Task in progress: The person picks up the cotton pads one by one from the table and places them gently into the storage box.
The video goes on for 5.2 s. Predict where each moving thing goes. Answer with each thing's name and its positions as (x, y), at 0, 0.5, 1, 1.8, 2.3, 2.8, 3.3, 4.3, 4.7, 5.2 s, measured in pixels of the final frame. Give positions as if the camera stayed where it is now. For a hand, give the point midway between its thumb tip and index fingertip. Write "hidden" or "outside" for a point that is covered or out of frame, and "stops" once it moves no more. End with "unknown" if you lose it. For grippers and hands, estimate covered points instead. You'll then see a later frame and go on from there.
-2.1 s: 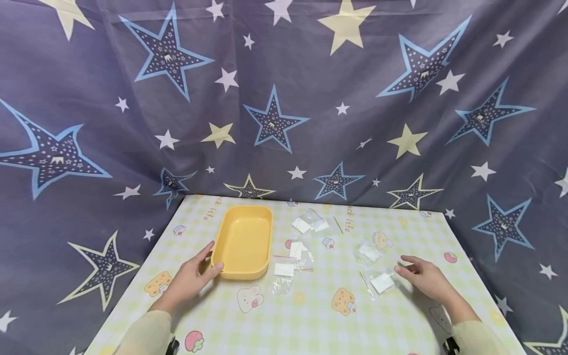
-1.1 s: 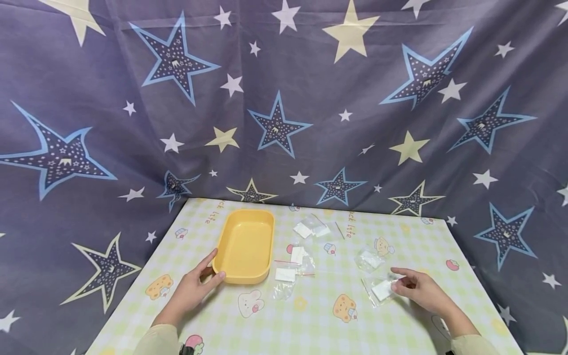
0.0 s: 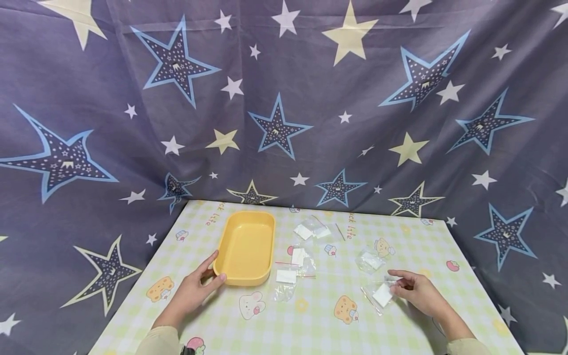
cotton pad in clear zip bag: (382, 295) (383, 294) (382, 291) (380, 285) (375, 282) (368, 278) (354, 269) (349, 248) (343, 244) (333, 240)
right hand: (380, 279) (381, 278) (381, 275) (378, 269) (373, 264) (368, 261) (357, 253) (358, 237) (351, 233) (340, 229)

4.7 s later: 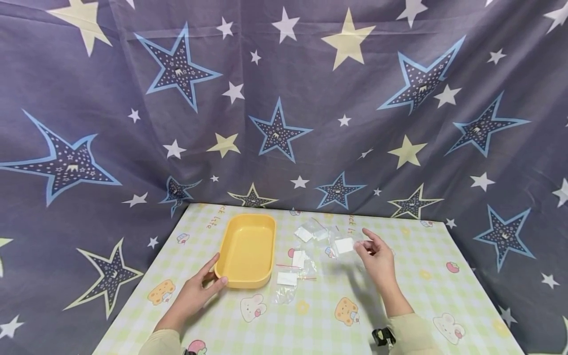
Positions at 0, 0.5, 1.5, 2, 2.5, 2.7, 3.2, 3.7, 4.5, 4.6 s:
cotton pad in clear zip bag: (343, 246) (333, 241) (320, 237) (314, 236) (308, 236) (305, 236) (301, 236) (296, 236) (287, 239) (286, 239)
right hand: (351, 235) (340, 231) (326, 225) (319, 225) (315, 224) (312, 223) (308, 223) (302, 223) (293, 226) (292, 226)

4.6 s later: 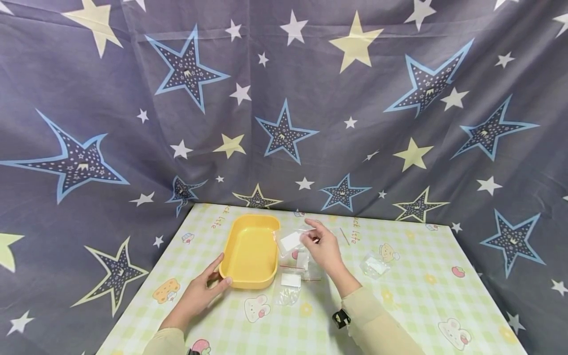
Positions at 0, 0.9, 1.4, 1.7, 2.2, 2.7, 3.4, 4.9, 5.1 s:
cotton pad in clear zip bag: (291, 241) (281, 244) (274, 246) (271, 249) (266, 253) (261, 257) (257, 260) (251, 266) (251, 268)
right hand: (296, 227) (288, 230) (280, 231) (276, 234) (271, 237) (266, 239) (261, 243) (253, 249) (252, 250)

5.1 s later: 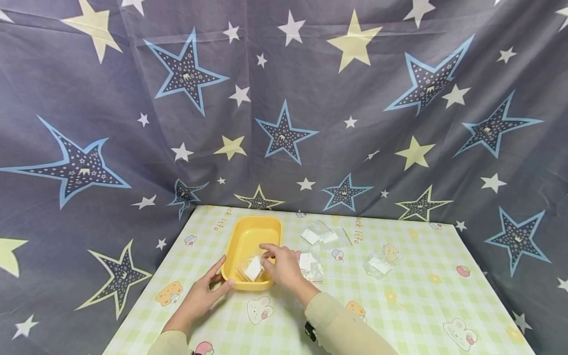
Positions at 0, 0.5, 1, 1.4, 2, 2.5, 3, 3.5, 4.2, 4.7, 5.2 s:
right hand: (254, 251) (252, 253) (251, 254) (251, 255) (251, 256) (251, 257) (252, 256) (255, 254) (264, 251) (274, 250) (288, 247)

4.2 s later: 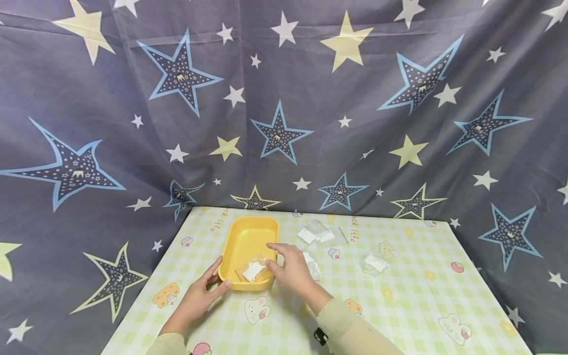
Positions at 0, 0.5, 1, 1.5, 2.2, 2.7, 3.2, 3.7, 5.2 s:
right hand: (260, 251) (270, 249) (285, 246) (297, 249) (297, 263) (285, 277) (278, 285) stops

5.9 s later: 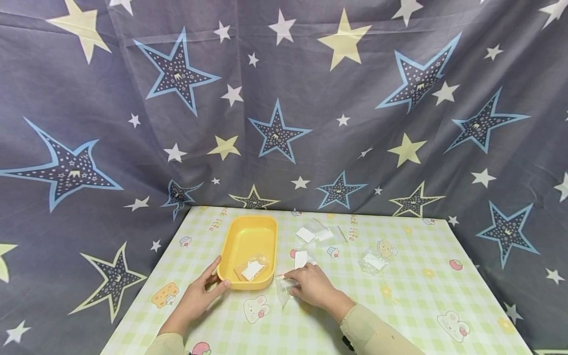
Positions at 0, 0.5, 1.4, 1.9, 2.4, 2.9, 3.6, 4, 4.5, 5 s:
cotton pad in clear zip bag: (287, 287) (287, 287) (287, 284) (291, 279) (300, 271) (303, 262) (304, 247) (299, 239) (290, 235) (284, 232)
right hand: (280, 283) (281, 283) (284, 279) (288, 273) (294, 266) (297, 259) (296, 245) (289, 238) (281, 235) (278, 231)

